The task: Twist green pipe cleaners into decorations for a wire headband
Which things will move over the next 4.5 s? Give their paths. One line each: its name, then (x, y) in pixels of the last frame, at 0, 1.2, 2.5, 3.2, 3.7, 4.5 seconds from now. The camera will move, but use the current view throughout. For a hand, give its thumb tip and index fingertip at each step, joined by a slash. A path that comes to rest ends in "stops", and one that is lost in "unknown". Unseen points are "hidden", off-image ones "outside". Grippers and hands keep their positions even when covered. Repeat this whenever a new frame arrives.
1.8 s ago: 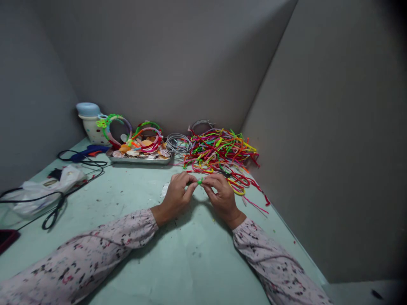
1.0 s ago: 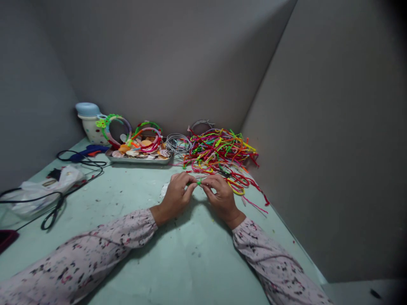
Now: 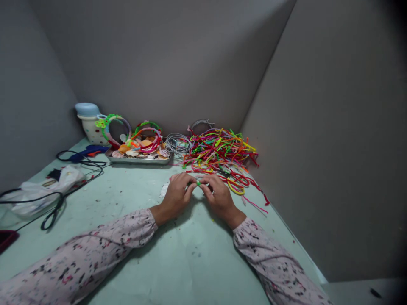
right hand: (202, 185)/(199, 184) (201, 184)/(199, 192) (200, 186)/(200, 184) (201, 189)/(204, 188) (200, 187)/(202, 179) (203, 185)/(199, 183)

